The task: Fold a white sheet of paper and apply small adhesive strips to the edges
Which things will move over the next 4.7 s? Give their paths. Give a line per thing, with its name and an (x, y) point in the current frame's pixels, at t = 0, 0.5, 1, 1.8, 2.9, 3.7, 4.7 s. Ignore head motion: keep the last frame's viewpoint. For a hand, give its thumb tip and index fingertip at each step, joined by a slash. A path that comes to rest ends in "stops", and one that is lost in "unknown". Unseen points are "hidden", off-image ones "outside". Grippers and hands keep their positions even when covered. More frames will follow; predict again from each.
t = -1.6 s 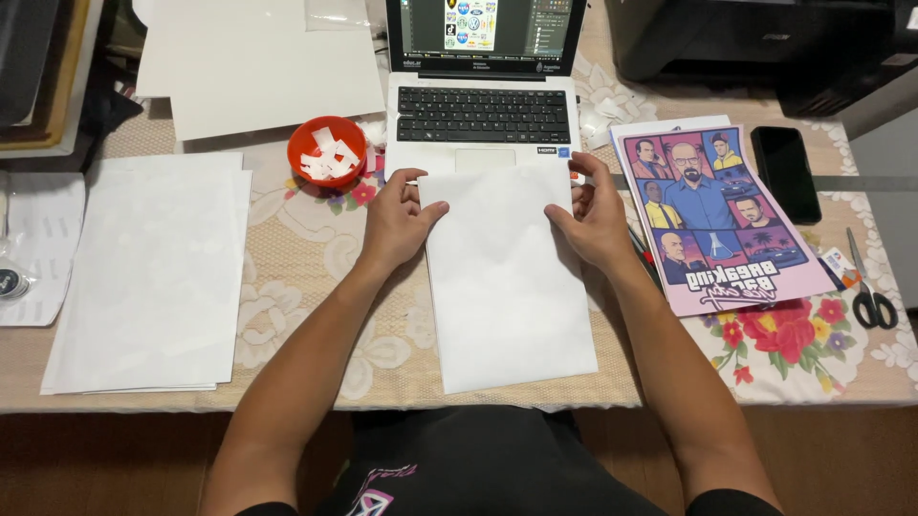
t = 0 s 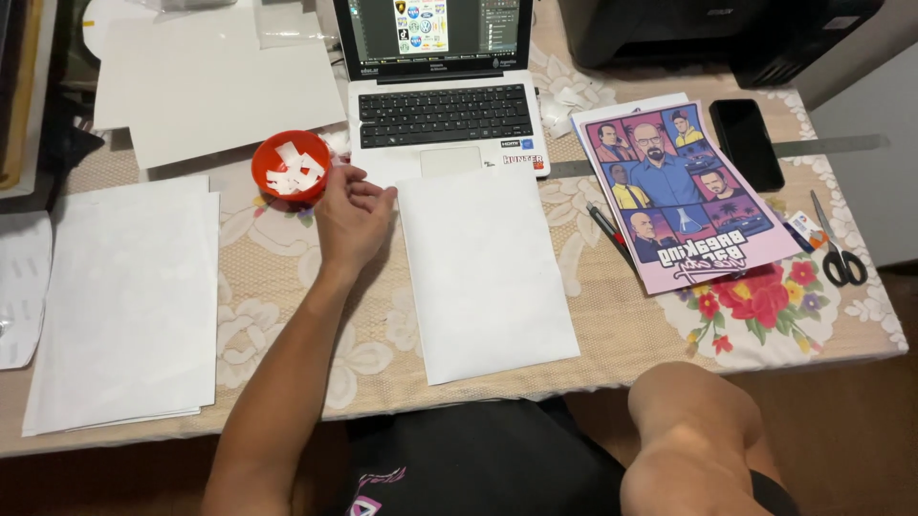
left hand: (391, 194)/(364, 179) (299, 182)/(308, 170) (299, 164)/(300, 157) (448, 228)/(447, 216) (448, 240)/(450, 233) (444, 234)/(452, 235) (442, 234)/(451, 236)

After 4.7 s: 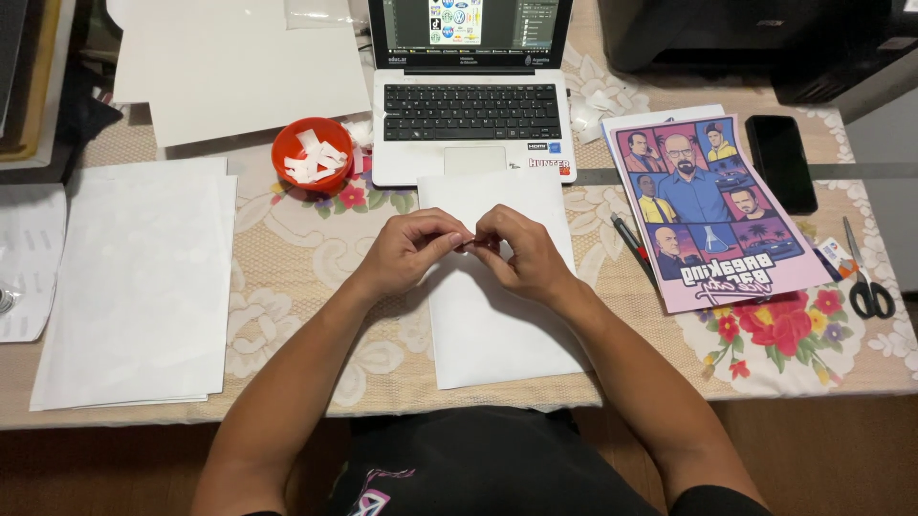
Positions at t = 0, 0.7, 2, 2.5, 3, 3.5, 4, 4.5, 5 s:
white sheet of paper: (502, 281) (502, 281) (502, 281) (502, 281) (502, 281) (502, 281) (502, 281) (516, 280) (479, 259)
small white adhesive strip: (470, 239) (466, 239) (464, 242) (459, 247) (466, 227) (493, 206) (496, 204) (506, 199) (568, 206)
left hand: (459, 234)/(468, 237) (460, 237)/(468, 237) (462, 241)/(468, 237) (455, 239)/(460, 240) (352, 139)/(354, 144) (347, 127)/(355, 105) (447, 226)/(413, 196) (468, 227)/(433, 203) (448, 150)/(452, 122)
right hand: (471, 245)/(477, 240) (470, 243)/(472, 237) (470, 244)/(468, 242) (466, 248)/(465, 253) (472, 242)/(473, 244) (492, 213)/(502, 212) (490, 210)/(509, 196) (499, 207)/(518, 184) (562, 219)/(594, 179)

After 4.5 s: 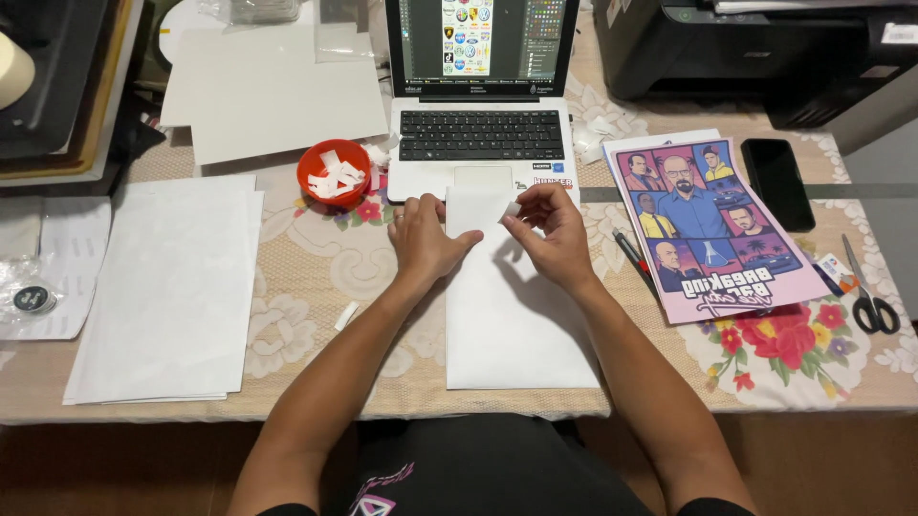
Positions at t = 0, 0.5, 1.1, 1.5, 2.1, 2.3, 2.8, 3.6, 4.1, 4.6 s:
white sheet of paper: (519, 285) (481, 256) (441, 285) (444, 288) (443, 288) (443, 287) (440, 289) (441, 293) (445, 289) (436, 276)
small white adhesive strip: (511, 211) (566, 212) (533, 211) (529, 211) (531, 210) (532, 206) (528, 202) (526, 223) hidden hidden
left hand: (476, 239)/(443, 217) (456, 164)/(461, 139) (510, 217)/(517, 212) (512, 235)/(517, 214) (514, 234)/(517, 213) (514, 234)/(518, 213) (514, 229)/(514, 209) (525, 234)/(525, 208) (517, 235)/(512, 198) (483, 211)/(472, 175)
right hand: (504, 219)/(522, 197) (560, 224)/(589, 188) (535, 216)/(539, 186) (532, 221)/(532, 198) (529, 217)/(538, 192) (530, 215)/(543, 188) (526, 214)/(541, 199) (534, 228)/(534, 229) (541, 207)/(545, 228) (522, 229)/(521, 226)

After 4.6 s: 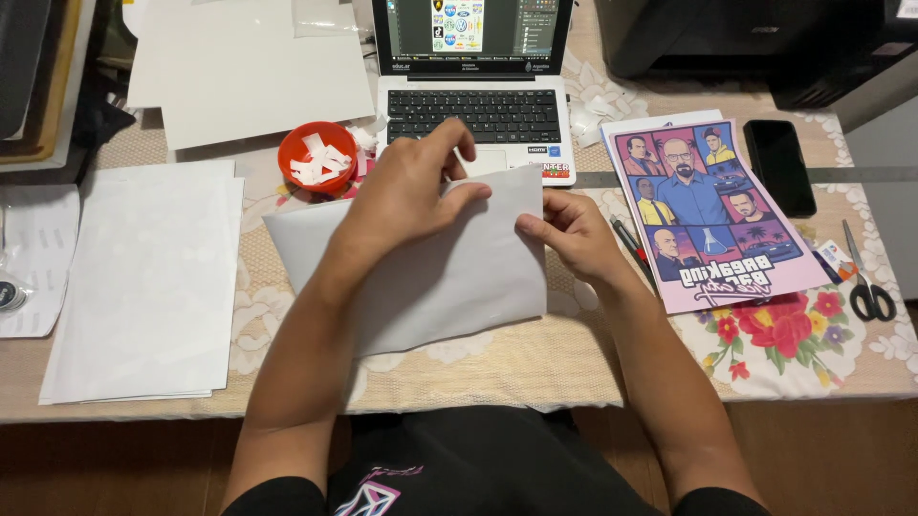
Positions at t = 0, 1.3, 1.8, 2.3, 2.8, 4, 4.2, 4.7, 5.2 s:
white sheet of paper: (427, 269) (484, 272) stops
small white adhesive strip: hidden (341, 157) (371, 121) (500, 203) (511, 201) (501, 214) (496, 217) (503, 221) (511, 215)
left hand: (476, 199)/(464, 160) (337, 170)/(341, 165) (360, 114)/(364, 125) (500, 193)/(498, 198) (505, 196)/(506, 199) (316, 152)/(318, 134) (415, 185)/(418, 169) (499, 228)/(498, 225) (510, 223)/(505, 218)
right hand: (517, 216)/(516, 213) (544, 205)/(562, 190) (528, 197)/(541, 182) (500, 218)/(511, 197) (504, 220)/(515, 190) (514, 210)/(507, 220) (510, 216)/(502, 225) (511, 222)/(527, 196) (512, 218)/(528, 199)

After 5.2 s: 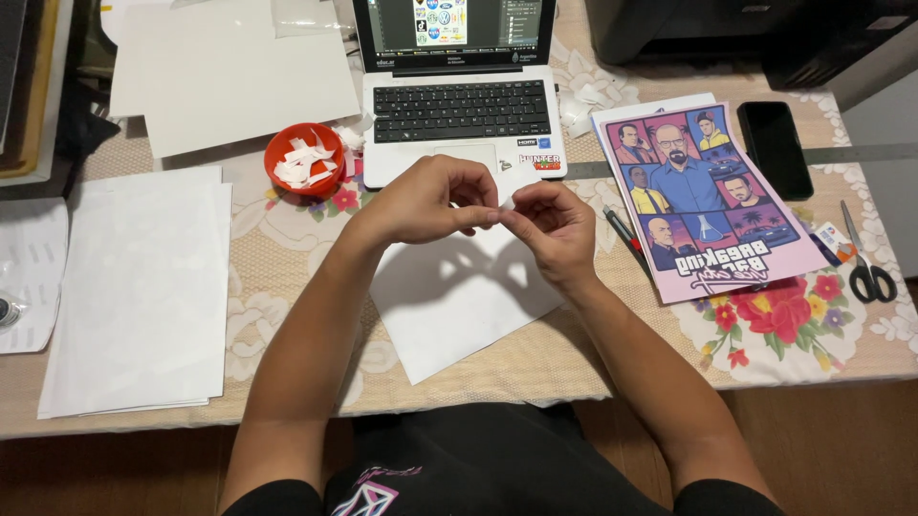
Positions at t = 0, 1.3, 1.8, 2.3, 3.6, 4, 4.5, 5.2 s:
white sheet of paper: (476, 277) (476, 277) (476, 277) (476, 277) (476, 273) (479, 275) (444, 273) (456, 277)
small white adhesive strip: (501, 212) (497, 210) (502, 205) (505, 264) (519, 180) (525, 176) (549, 187) (502, 178)
white strip backing paper: hidden hidden (490, 202) (467, 194) hidden hidden hidden hidden
left hand: (499, 220)/(494, 216) (494, 203)/(492, 214) (482, 196)/(480, 204) (458, 185)/(455, 192) (426, 223)/(416, 203) (461, 233)/(443, 208) (446, 210)/(450, 197) (475, 210)/(474, 198)
right hand: (503, 214)/(519, 195) (493, 215)/(506, 207) (513, 199)/(514, 199) (509, 249)/(492, 202) (526, 177)/(534, 184) (534, 167)/(535, 186) (564, 158)/(552, 195) (509, 167)/(502, 156)

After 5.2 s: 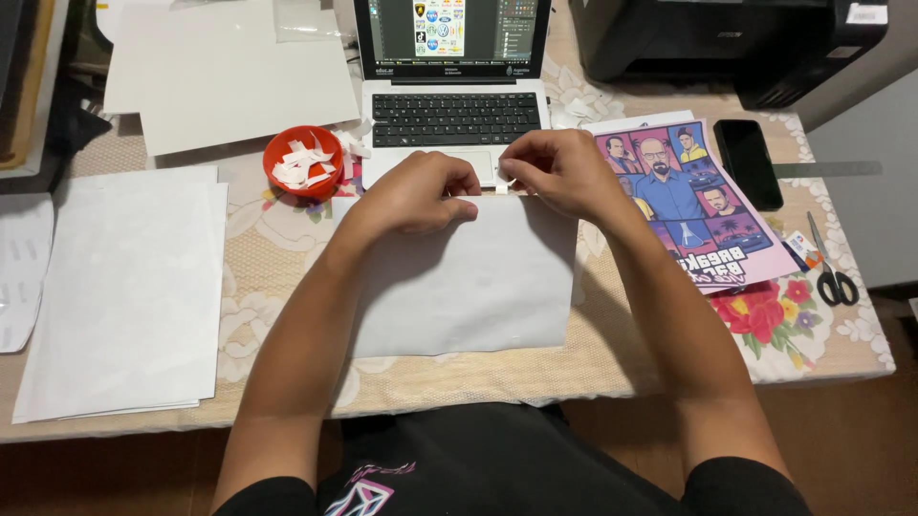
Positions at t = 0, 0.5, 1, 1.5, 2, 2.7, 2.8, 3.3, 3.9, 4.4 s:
white sheet of paper: (456, 277) (450, 273) (451, 273) (453, 272) (452, 274) (451, 272) (452, 273) (452, 270) (461, 200) (487, 126)
small white adhesive strip: (501, 182) (474, 185) (462, 191) (455, 195) (459, 199) hidden hidden hidden hidden hidden
left hand: (474, 212)/(473, 201) (446, 220)/(439, 200) (446, 216)/(440, 202) (453, 214)/(451, 209) (453, 207)/(450, 210) (451, 208)/(449, 210) (450, 210)/(448, 210) (418, 222)/(410, 201) (385, 175)/(380, 149) (405, 160)/(418, 130)
right hand: (508, 171)/(501, 161) (480, 179)/(480, 175) (464, 188)/(464, 186) (461, 189)/(459, 192) (478, 204)/(457, 195) (462, 207)/(460, 186) (462, 212)/(462, 186) (454, 216)/(455, 193) (500, 154)/(501, 140) (581, 111)/(584, 96)

